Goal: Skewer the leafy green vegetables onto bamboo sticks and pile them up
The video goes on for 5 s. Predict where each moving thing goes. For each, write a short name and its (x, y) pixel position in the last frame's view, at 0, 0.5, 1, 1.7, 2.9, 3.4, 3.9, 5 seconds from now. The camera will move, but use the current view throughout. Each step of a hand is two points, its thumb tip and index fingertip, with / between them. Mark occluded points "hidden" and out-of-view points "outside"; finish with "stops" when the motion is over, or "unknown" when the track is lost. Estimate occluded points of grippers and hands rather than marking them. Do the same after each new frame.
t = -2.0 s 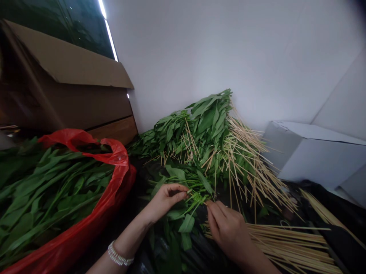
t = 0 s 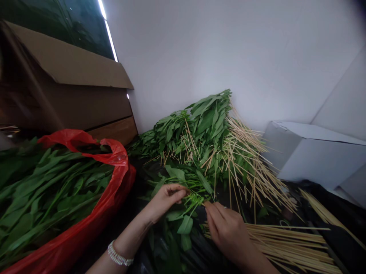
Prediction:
bamboo skewer with greens: (198, 200) (189, 220) (197, 205) (199, 199) (198, 201) (199, 201) (195, 205) (195, 197)
leafy green sprig: hidden (178, 189) (173, 191) (177, 196) (180, 202) (181, 203) (181, 210) hidden
left hand: (186, 191)/(189, 191) (189, 197)/(193, 188) (184, 188)/(187, 184) (184, 188)/(189, 187) (190, 196)/(191, 197) (191, 198)/(191, 195) (195, 209)/(193, 205) (186, 192)/(185, 191)
right hand: (210, 214)/(202, 205) (202, 230)/(193, 224) (209, 215)/(200, 209) (210, 211)/(203, 204) (210, 213)/(202, 205) (212, 214)/(202, 205) (211, 219)/(199, 209) (209, 210)/(203, 201)

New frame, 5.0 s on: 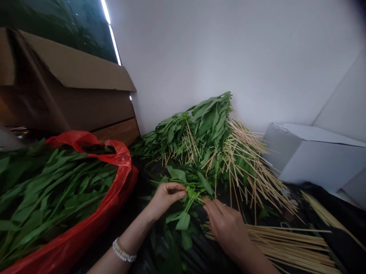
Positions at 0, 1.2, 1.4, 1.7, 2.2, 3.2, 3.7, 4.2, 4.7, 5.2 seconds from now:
bamboo skewer with greens: (196, 197) (207, 163) (189, 179) (168, 186) (201, 108) (222, 88) (227, 93) (231, 97) stops
left hand: (187, 192)/(186, 191) (165, 176)/(166, 164) (165, 178)/(167, 163) (178, 187)/(179, 187) (183, 202)/(187, 191) (185, 197)/(187, 201) (182, 197)/(185, 200) (182, 198)/(184, 202) (181, 191)/(185, 187) (175, 175)/(178, 169)
right hand: (210, 210)/(204, 201) (244, 183)/(240, 178) (229, 193)/(225, 188) (217, 202)/(210, 197) (248, 165)/(243, 158) (233, 101)/(237, 98) unknown

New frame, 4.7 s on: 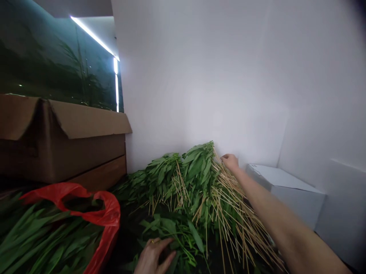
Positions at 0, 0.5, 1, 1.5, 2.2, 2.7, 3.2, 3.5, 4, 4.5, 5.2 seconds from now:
bamboo skewer with greens: hidden hidden hidden outside (209, 268) (199, 254) (197, 258) (197, 259) (193, 265) (211, 245) (206, 252)
leafy green sprig: hidden (175, 250) outside (174, 271) outside outside outside outside outside outside outside
left hand: (173, 253)/(178, 246) (170, 233)/(172, 225) (195, 254)/(195, 248) (175, 244)/(178, 240) (185, 246)/(186, 242) (183, 247)/(187, 246) (181, 247)/(185, 243) (181, 249)/(183, 245) (190, 265)/(192, 262) (181, 249)/(186, 242) (183, 244)/(185, 241)
right hand: (219, 155)/(221, 153) (218, 208)/(212, 202) (219, 269)/(215, 267) outside outside (214, 268)/(201, 251) (214, 273)/(199, 256) (214, 273)/(200, 258) outside/(197, 265) (218, 258)/(213, 248) (216, 265)/(208, 252)

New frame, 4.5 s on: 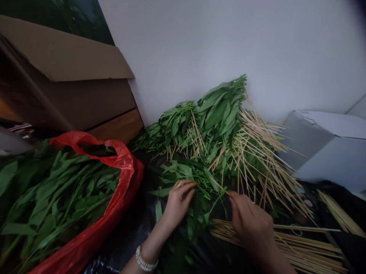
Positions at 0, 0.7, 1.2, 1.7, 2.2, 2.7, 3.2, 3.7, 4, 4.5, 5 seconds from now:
bamboo skewer with greens: (225, 191) (218, 195) (218, 193) (214, 194) (212, 194) (212, 194) (212, 195) (211, 197) (209, 199) (198, 216) (199, 216)
leafy green sprig: (189, 190) (187, 186) (185, 191) (187, 195) (190, 201) (190, 201) (190, 203) (190, 205) (195, 214) hidden hidden
left hand: (193, 189)/(198, 184) (196, 184)/(198, 183) (188, 174)/(188, 172) (191, 177)/(193, 175) (199, 185)/(202, 182) (197, 183)/(199, 180) (200, 187)/(200, 183) (198, 188)/(197, 185) (206, 199)/(206, 197) (211, 213)/(217, 212) (206, 226)/(205, 223)
right hand: (232, 201)/(227, 193) (228, 206)/(221, 195) (226, 205)/(220, 194) (228, 210)/(217, 194) (226, 208)/(216, 194) (226, 208)/(216, 194) (225, 209)/(216, 196) (224, 211)/(214, 198) (223, 212)/(211, 200) (214, 225)/(202, 213) (216, 228)/(204, 213)

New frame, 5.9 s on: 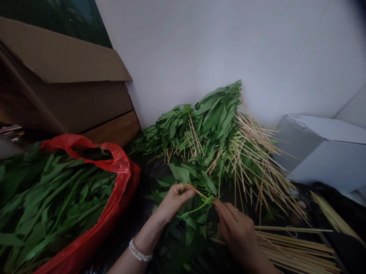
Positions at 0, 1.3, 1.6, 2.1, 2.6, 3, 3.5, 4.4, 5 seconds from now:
bamboo skewer with greens: (210, 199) (211, 199) (211, 198) (210, 199) (210, 199) (210, 199) (209, 200) (200, 218) (209, 200)
leafy green sprig: (174, 198) (179, 197) (178, 195) (179, 196) (181, 197) (182, 198) (184, 202) hidden hidden
left hand: (197, 191)/(199, 193) (193, 188)/(196, 186) (191, 185)/(190, 183) (192, 187)/(191, 185) (193, 188)/(191, 187) (195, 189)/(191, 188) (196, 189)/(196, 188) (204, 200)/(210, 194) (192, 185)/(196, 182)
right hand: (223, 213)/(213, 200) (222, 211)/(213, 199) (223, 210)/(213, 199) (222, 211)/(213, 200) (222, 211)/(212, 200) (221, 211)/(213, 201) (222, 213)/(212, 202) (212, 229)/(203, 218) (218, 211)/(213, 203)

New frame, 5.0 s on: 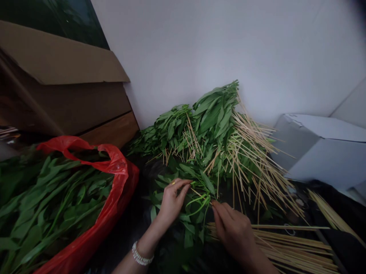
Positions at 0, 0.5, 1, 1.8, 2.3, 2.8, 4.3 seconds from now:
bamboo skewer with greens: (207, 199) (208, 197) (208, 197) (207, 198) (205, 201) (195, 219) (206, 198)
leafy green sprig: (178, 195) (179, 195) (179, 196) (181, 197) (188, 208) hidden hidden
leafy green sprig: hidden hidden hidden hidden (174, 185) (175, 186) (173, 192)
left hand: (190, 185)/(194, 182) (191, 186)/(194, 183) (191, 186)/(192, 184) (194, 189)/(193, 186) (199, 199)/(198, 198) (201, 202)/(206, 198) (191, 185)/(191, 180)
right hand: (216, 210)/(210, 203) (217, 208)/(212, 201) (217, 208)/(211, 201) (217, 210)/(211, 202) (217, 214)/(209, 205) (208, 231)/(200, 219) (217, 210)/(211, 203)

